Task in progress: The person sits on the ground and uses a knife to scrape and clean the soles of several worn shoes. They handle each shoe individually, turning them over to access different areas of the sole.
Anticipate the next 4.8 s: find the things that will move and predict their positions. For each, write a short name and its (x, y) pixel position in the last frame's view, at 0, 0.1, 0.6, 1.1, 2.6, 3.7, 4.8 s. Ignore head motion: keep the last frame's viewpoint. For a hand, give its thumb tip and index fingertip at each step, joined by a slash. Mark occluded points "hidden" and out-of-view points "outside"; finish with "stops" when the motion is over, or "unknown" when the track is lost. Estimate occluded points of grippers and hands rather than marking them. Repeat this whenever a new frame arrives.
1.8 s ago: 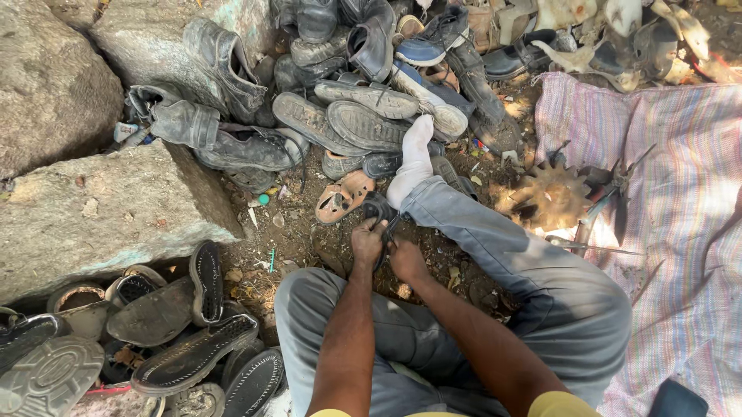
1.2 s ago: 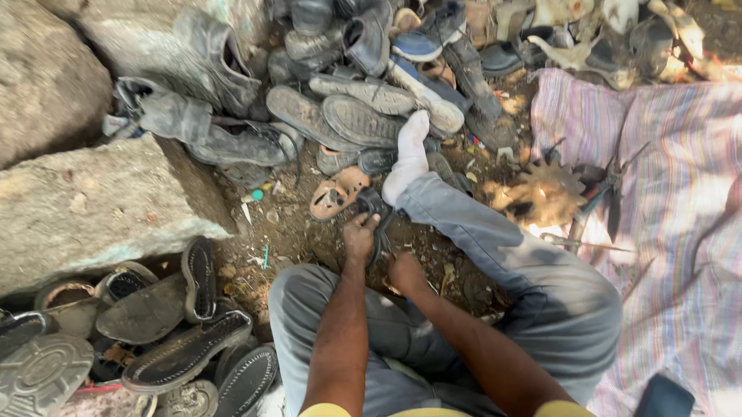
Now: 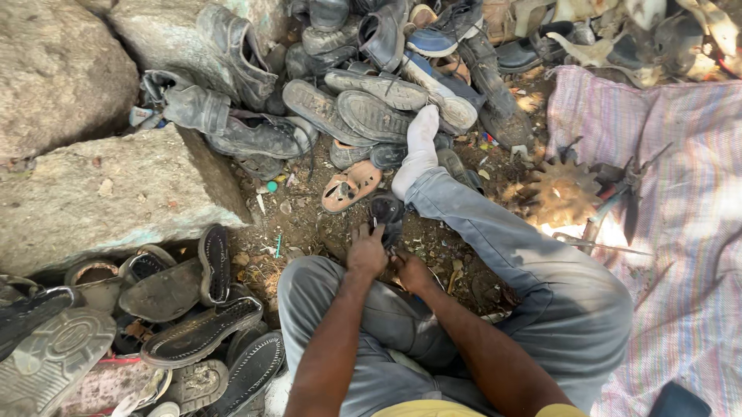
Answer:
blue-handled knife: (395, 258) (395, 254) (402, 254) (399, 258) (414, 259) (576, 236) (388, 240)
black stitched shoe sole: (387, 222) (386, 216) (393, 208) (388, 210) (391, 221) stops
black shoe upper: (384, 212) (383, 205) (387, 201) (384, 202) (366, 212) (365, 223) (364, 231)
left hand: (385, 255)/(380, 223) (389, 250)/(380, 217) (397, 226)/(389, 210) (395, 226)/(389, 211) (386, 226)/(361, 218) (382, 218)/(377, 224) (374, 224)/(370, 230)
right hand: (392, 258)/(393, 258) (394, 254)/(394, 247) (402, 263)/(401, 272) (398, 266)/(396, 264) (409, 267)/(407, 274) (566, 170)/(578, 147) (394, 247)/(387, 229)

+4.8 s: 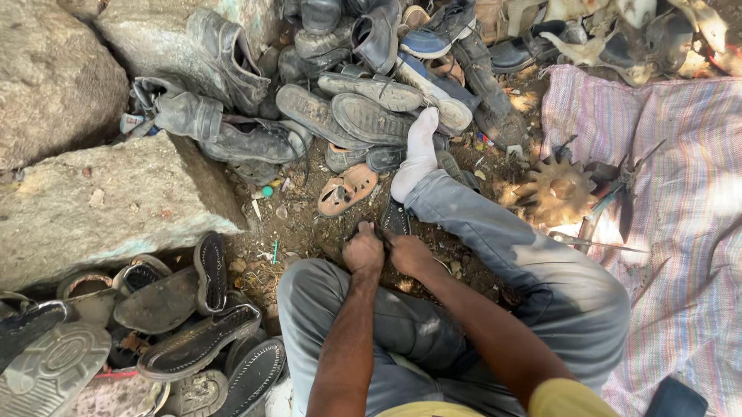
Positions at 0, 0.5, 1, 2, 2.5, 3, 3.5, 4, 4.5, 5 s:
blue-handled knife: (386, 242) (387, 242) (401, 252) (412, 236) (386, 258) (638, 254) (505, 221) (468, 228) (452, 241) (411, 231)
black stitched shoe sole: (395, 220) (395, 220) (395, 220) (395, 220) (395, 220) (391, 223) (18, 410) (157, 307) stops
black shoe upper: (362, 233) (373, 239) (376, 248) (347, 249) (363, 264) hidden hidden hidden hidden hidden
tan perforated sandal upper: (348, 190) (348, 190) (348, 190) (348, 190) (348, 190) (348, 190) (348, 190) (354, 185) (389, 210) (385, 211)
brown sandal sole: (348, 193) (348, 193) (348, 193) (348, 193) (348, 193) (348, 193) (348, 193) (356, 189) (392, 215) (388, 218)
left hand: (372, 226)/(367, 232) (368, 232)/(364, 237) (369, 237)/(365, 243) (320, 240)/(331, 241) (346, 256)/(351, 256) (394, 225)/(391, 230) (343, 240)/(330, 230) (345, 202)/(326, 193) (385, 226)/(379, 219) (386, 222)/(386, 217)
right hand: (392, 250)/(385, 231) (391, 252)/(388, 240) (415, 265)/(406, 257) (416, 252)/(414, 235) (381, 286)/(388, 267) (553, 211)/(562, 202) (487, 231)/(490, 218) (459, 249)/(464, 234) (453, 263)/(451, 246) (424, 252)/(421, 237)

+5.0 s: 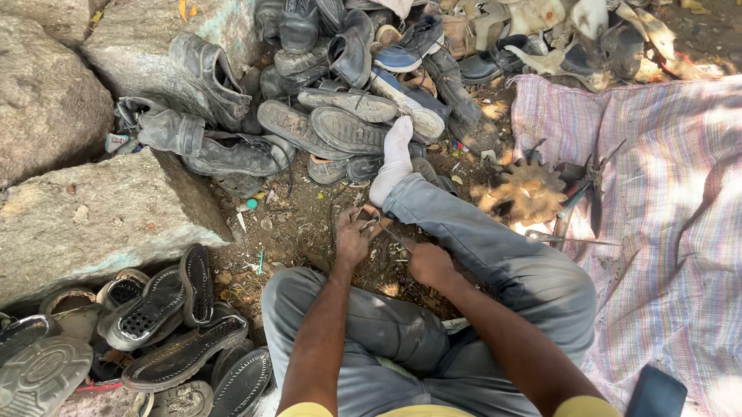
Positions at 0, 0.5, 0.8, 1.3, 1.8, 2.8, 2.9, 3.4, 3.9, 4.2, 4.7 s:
blue-handled knife: (397, 237) (385, 228) (384, 231) (388, 241) (382, 251) (373, 261) (380, 265) (385, 267) (393, 271) (389, 265) (396, 248)
tan perforated sandal upper: (371, 219) (369, 218) (369, 219) (371, 220) (372, 220) (377, 224) (382, 230) (395, 237) (406, 228) (404, 222) (400, 212)
brown sandal sole: (373, 225) (370, 223) (370, 224) (373, 224) (374, 225) (380, 235) (385, 240) (396, 242) (404, 248) (403, 239) (409, 234)
left hand: (373, 230)/(372, 225) (375, 235)/(374, 229) (374, 231)/(373, 225) (373, 230)/(372, 225) (374, 228)/(374, 221) (376, 224)/(381, 218) (377, 224)/(381, 222) (381, 249)/(383, 246) (401, 234)/(399, 230) (400, 226)/(400, 224) (398, 214)/(400, 215)
right hand: (409, 256)/(407, 243) (393, 237)/(392, 232) (392, 241)/(392, 236) (388, 246)/(389, 245) (386, 260)/(384, 259) (371, 275)/(369, 284) (374, 269)/(373, 277) (385, 274)/(381, 275) (388, 278)/(387, 283) (385, 267)/(385, 272) (386, 254)/(385, 255)

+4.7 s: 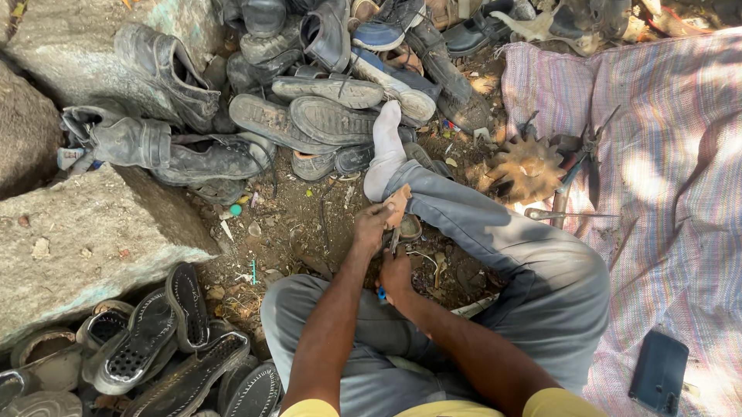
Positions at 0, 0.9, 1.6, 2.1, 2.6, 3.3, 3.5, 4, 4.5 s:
blue-handled knife: (394, 243) (403, 258) (385, 228) (381, 227) (379, 243) (371, 256) (374, 265) (383, 258) (394, 251)
tan perforated sandal upper: (395, 206) (370, 237) (361, 205) (358, 204) (361, 212) (350, 214) (352, 211) (360, 223) (359, 215)
brown sandal sole: (407, 228) (373, 244) (369, 229) (367, 230) (363, 234) (365, 223) (368, 221) (371, 234) (378, 231)
left hand: (392, 208)/(394, 207) (386, 248)/(381, 240) (369, 223)/(369, 219) (365, 216)/(366, 212) (361, 214)/(360, 210) (353, 210)/(355, 209) (357, 209)/(355, 211) (380, 238)/(363, 243) (375, 224)/(374, 238)
right hand: (384, 252)/(383, 252) (403, 263)/(405, 256) (385, 234)/(384, 228) (382, 231)/(380, 228) (382, 252)/(380, 242) (372, 267)/(377, 264) (379, 278)/(387, 285) (386, 283)/(387, 273) (392, 259)/(393, 250)

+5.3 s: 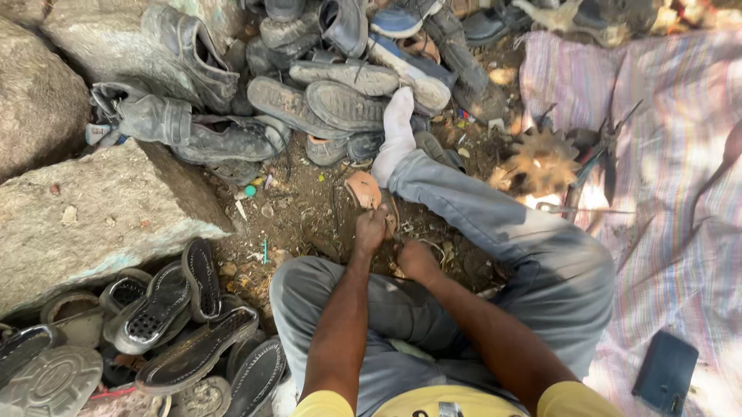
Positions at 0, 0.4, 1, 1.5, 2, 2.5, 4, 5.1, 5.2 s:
blue-handled knife: (398, 241) (397, 241) (398, 245) (403, 246) (398, 252) (390, 246) (382, 221) hidden hidden
tan perforated sandal upper: (366, 193) (364, 194) (366, 197) (364, 198) (363, 198) (354, 210) (337, 214) (336, 232) (330, 235)
left hand: (383, 207)/(385, 223) (381, 207)/(383, 222) (381, 205)/(381, 215) (377, 202)/(379, 212) (378, 204)/(383, 209) (349, 216)/(341, 219) (359, 207)/(361, 210) (354, 215)/(355, 229) (339, 215)/(342, 224)
right hand: (395, 248)/(403, 247) (393, 249)/(396, 250) (390, 253)/(393, 250) (395, 258)/(398, 252) (391, 256)/(397, 249) (387, 264)/(395, 249) (389, 230)/(377, 207) (391, 244)/(390, 238) (405, 257)/(400, 247)

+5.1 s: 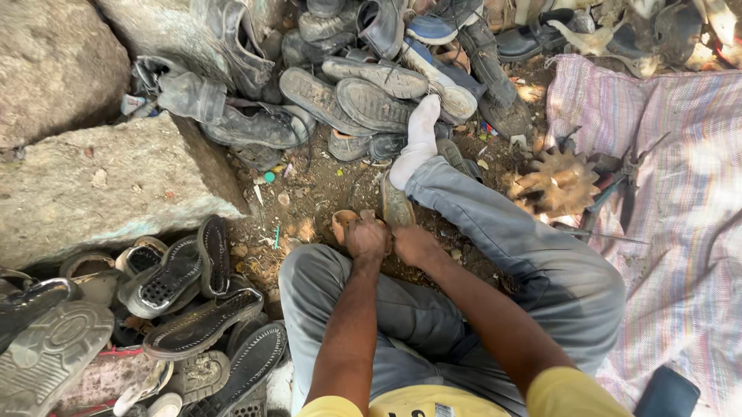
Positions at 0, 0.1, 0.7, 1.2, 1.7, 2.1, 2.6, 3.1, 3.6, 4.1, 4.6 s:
blue-handled knife: hidden hidden (421, 244) (421, 243) (414, 232) (427, 226) (444, 219) (426, 217) (417, 214) (446, 193) (440, 219)
tan perforated sandal upper: (349, 226) (343, 228) (333, 199) (313, 218) (375, 120) (616, 165) hidden hidden hidden hidden hidden
brown sandal sole: (397, 203) (397, 203) (397, 203) (397, 203) (397, 203) (397, 203) (403, 206) outside hidden hidden hidden
dusty dark shoe with ribbed sole: (376, 107) (376, 107) (376, 107) (376, 107) (376, 107) (376, 107) (376, 107) (376, 107) (380, 94) (370, 210) (372, 215)
left hand: (369, 211)/(368, 225) (354, 209)/(356, 219) (331, 185)/(336, 190) (347, 232)/(340, 220) (438, 106)/(424, 96) (673, 181)/(679, 169) (402, 208)/(401, 226) (163, 324)/(178, 286) (365, 84)/(345, 89) (376, 250)/(380, 242) (399, 232)/(376, 202)
right hand: (403, 244)/(403, 238) (416, 258)/(411, 248) (423, 252)/(422, 236) (422, 253)/(419, 232) (419, 258)/(420, 255) (442, 243)/(443, 230) (443, 236)/(450, 217) (430, 239)/(434, 220) (420, 232)/(424, 212) (442, 214)/(446, 196) (438, 234)/(446, 216)

